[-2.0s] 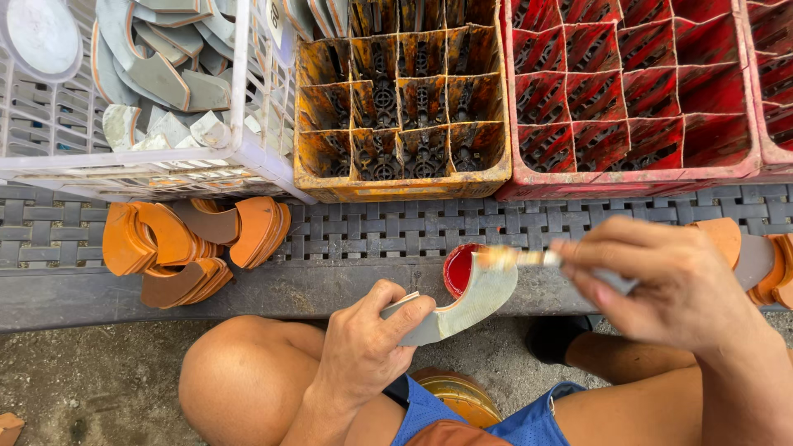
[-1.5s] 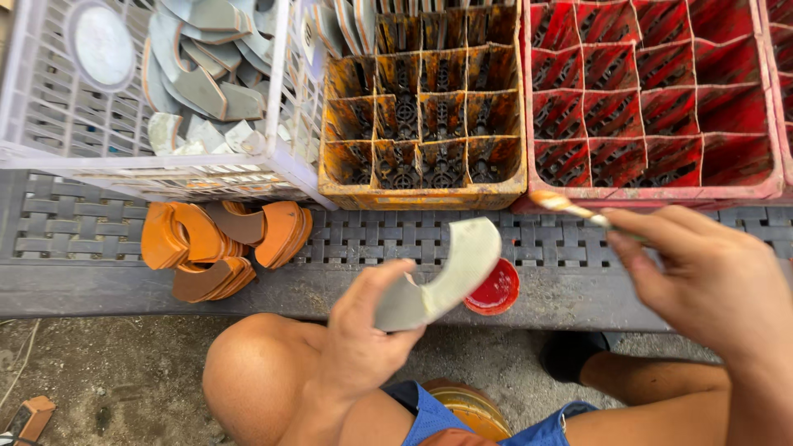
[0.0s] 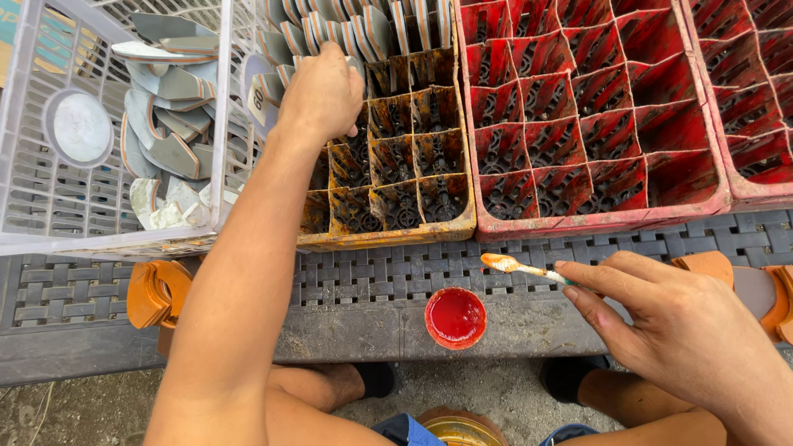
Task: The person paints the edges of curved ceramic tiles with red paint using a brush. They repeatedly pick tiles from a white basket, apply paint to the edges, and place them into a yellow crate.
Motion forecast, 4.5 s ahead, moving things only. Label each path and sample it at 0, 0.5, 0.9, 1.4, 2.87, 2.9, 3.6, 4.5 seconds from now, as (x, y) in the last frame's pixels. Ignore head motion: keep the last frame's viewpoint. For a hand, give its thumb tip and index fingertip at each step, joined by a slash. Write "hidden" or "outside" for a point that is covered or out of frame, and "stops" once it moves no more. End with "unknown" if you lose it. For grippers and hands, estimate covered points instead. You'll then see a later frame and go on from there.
toothbrush with green and white handle: (543, 274) (537, 277) (532, 281) (535, 285) (511, 316) (512, 317) (478, 335) (457, 389)
curved grey tile: (356, 69) (352, 41) (355, 87) stops
curved grey tile: hidden hidden hidden hidden (85, 166) (68, 173) (363, 305) (354, 305)
left hand: (348, 72)/(338, 76) (358, 67)/(359, 99) (316, 58)/(285, 65) (211, 144)/(193, 124) (31, 188)/(63, 163) outside/(31, 174) (373, 338)/(402, 334) (369, 333)/(374, 322)
right hand: (576, 302)/(565, 272) (573, 305)/(562, 276) (561, 302)/(551, 273) (559, 300)/(555, 277) (542, 342)/(530, 310) (541, 343)/(530, 310) (502, 365)/(489, 336) (484, 404)/(473, 390)

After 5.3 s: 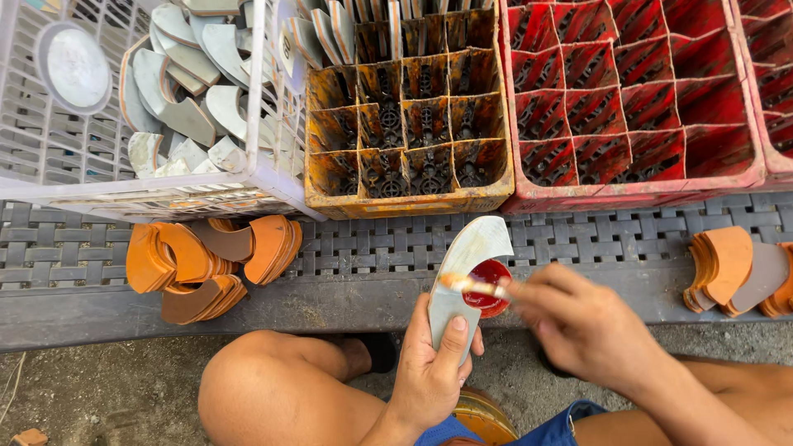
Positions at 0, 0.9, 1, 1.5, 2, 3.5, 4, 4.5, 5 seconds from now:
toothbrush with green and white handle: (493, 290) (512, 235) (486, 262) (495, 256) (478, 290) (518, 286) (483, 269) (553, 253) (574, 249)
curved grey tile: (451, 279) (434, 274) (434, 273) (420, 274) (436, 279) (442, 283) (436, 280) (478, 286) (479, 284)
left hand: (456, 317)/(464, 306) (449, 318)/(455, 313) (449, 317)/(454, 312) (441, 317)/(446, 311) (452, 324)/(456, 317) (451, 321)/(459, 307) (448, 318)/(453, 299) (426, 319)/(441, 278) (418, 315)/(442, 281)
right hand: (537, 316)/(505, 286) (520, 276)/(521, 247) (502, 295)/(498, 266) (505, 290)/(507, 260) (510, 311)/(489, 282) (560, 308)/(532, 279) (501, 298)/(497, 267) (580, 270)/(578, 249) (601, 270)/(593, 244)

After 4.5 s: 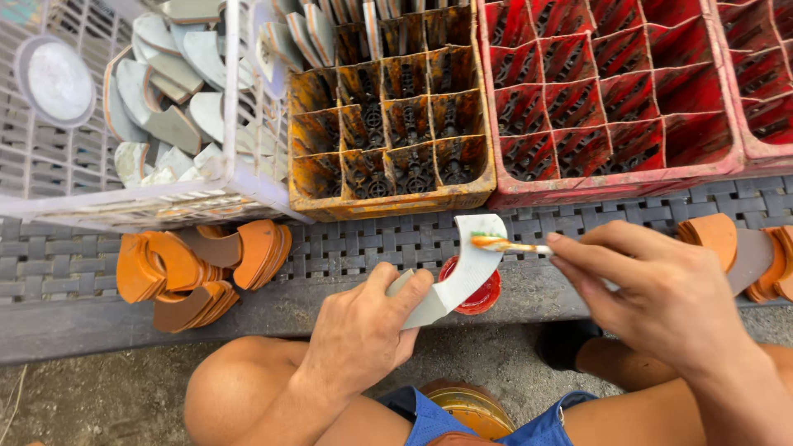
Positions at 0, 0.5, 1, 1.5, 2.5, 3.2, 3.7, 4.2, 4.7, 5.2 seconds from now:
toothbrush with green and white handle: (533, 248) (554, 243) (548, 264) (539, 252) (507, 308) (552, 230) (541, 268) (606, 182) (627, 187) (617, 197)
curved grey tile: (461, 282) (462, 280) (478, 309) (461, 292) (443, 274) (453, 276) (464, 297) (453, 284) (305, 50) (331, 9)
left hand: (410, 318)/(424, 275) (403, 314)/(425, 278) (409, 318)/(437, 302) (400, 314)/(424, 280) (394, 305)/(409, 267) (395, 312)/(414, 271) (402, 316)/(426, 284) (406, 309)/(405, 266) (296, 87)/(270, 84) (306, 24)/outside
right hand: (560, 264)/(558, 243) (582, 263)/(573, 237) (582, 283)/(577, 257) (563, 273)/(562, 252) (531, 324)/(510, 300) (578, 254)/(575, 226) (568, 281)/(555, 255) (615, 203)/(621, 176) (634, 197)/(635, 166) (630, 219)/(633, 186)

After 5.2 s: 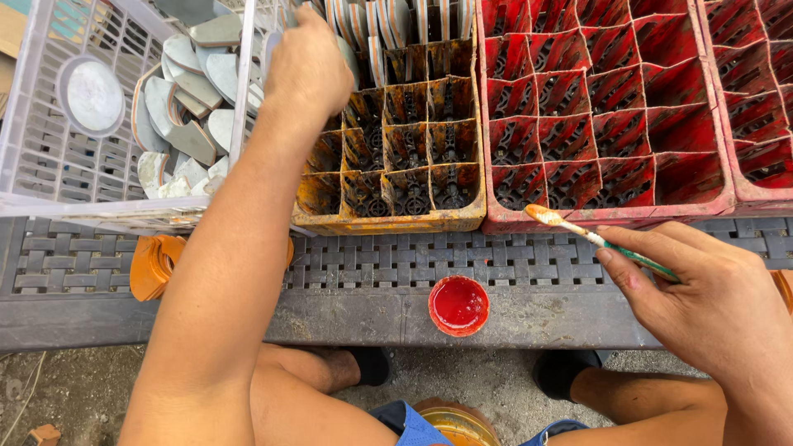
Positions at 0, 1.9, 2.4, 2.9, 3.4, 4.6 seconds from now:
toothbrush with green and white handle: (595, 238) (589, 250) (567, 257) (591, 253) (594, 255) (479, 331)
curved grey tile: (343, 56) hidden (338, 77) stops
left hand: (320, 69)/(295, 27) (354, 127)/(339, 87) (187, 276)/(175, 264) (176, 143)/(173, 123) (200, 219)/(220, 188) (375, 334)/(343, 316)
right hand: (606, 260)/(611, 228) (595, 268)/(596, 241) (579, 277)/(580, 252) (600, 270)/(604, 248) (606, 275)/(609, 252) (496, 350)/(492, 327)

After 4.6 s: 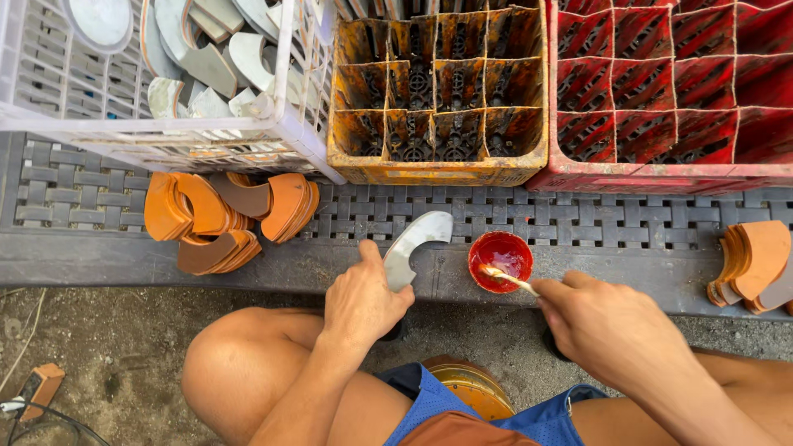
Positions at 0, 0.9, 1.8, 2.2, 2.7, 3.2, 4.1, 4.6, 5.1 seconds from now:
toothbrush with green and white handle: (527, 286) (520, 307) (488, 271) (481, 266) (496, 238) (522, 217) (518, 225) (503, 264) (501, 256)
curved grey tile: (406, 245) (416, 225) (449, 245) (447, 241) (436, 241) (420, 236) (449, 241) (462, 251) (450, 240)
left hand: (407, 286)/(374, 266) (423, 258)/(411, 246) (458, 293)/(458, 275) (461, 296)/(458, 273) (457, 292)/(452, 276) (450, 288)/(443, 271) (457, 292)/(458, 266) (464, 298)/(468, 271) (457, 289)/(459, 267)
right hand: (547, 305)/(541, 282) (544, 335)/(534, 310) (521, 297)/(502, 262) (523, 291)/(502, 255) (511, 269)/(512, 233) (517, 255)/(522, 225) (549, 259)/(535, 230) (562, 290)/(523, 257) (550, 282)/(526, 248)

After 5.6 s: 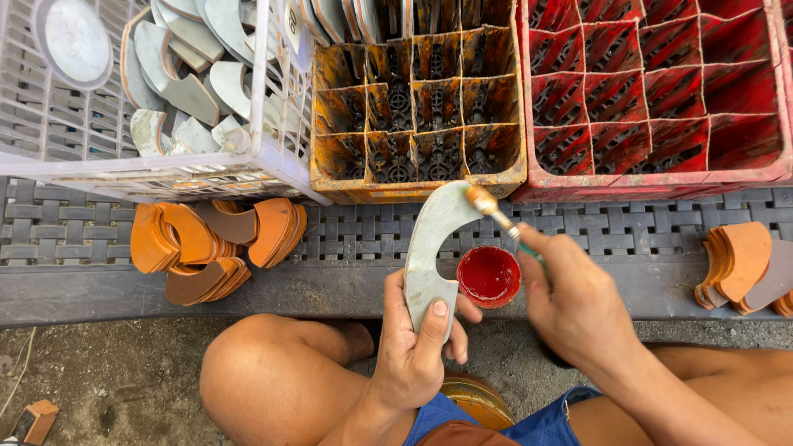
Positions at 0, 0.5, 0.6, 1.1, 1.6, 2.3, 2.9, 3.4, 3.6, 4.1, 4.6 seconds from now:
toothbrush with green and white handle: (509, 228) (532, 251) (514, 289) (540, 280) (574, 255) (530, 295) (510, 282) (506, 306) (512, 296) (505, 295) (584, 212)
curved grey tile: (424, 251) (467, 290) (460, 287) (468, 290) (488, 321) (461, 289) (454, 285) (458, 286) (459, 283) (453, 281) (470, 301)
left hand: (440, 301)/(438, 279) (428, 318)/(441, 281) (428, 318)/(440, 280) (428, 321)/(442, 283) (427, 332)/(456, 305) (421, 321)/(435, 283) (413, 313)/(424, 276) (415, 314)/(429, 279) (413, 315)/(427, 279) (412, 314)/(423, 278) (413, 327)/(431, 295)
right hand: (524, 267)/(526, 233) (581, 279)/(551, 253) (568, 308)/(532, 277) (607, 303)/(564, 270) (633, 284)/(593, 256) (601, 314)/(555, 281) (564, 311)/(526, 279) (560, 328)/(517, 297) (568, 321)/(528, 287) (557, 321)/(524, 282) (608, 249)/(597, 217)

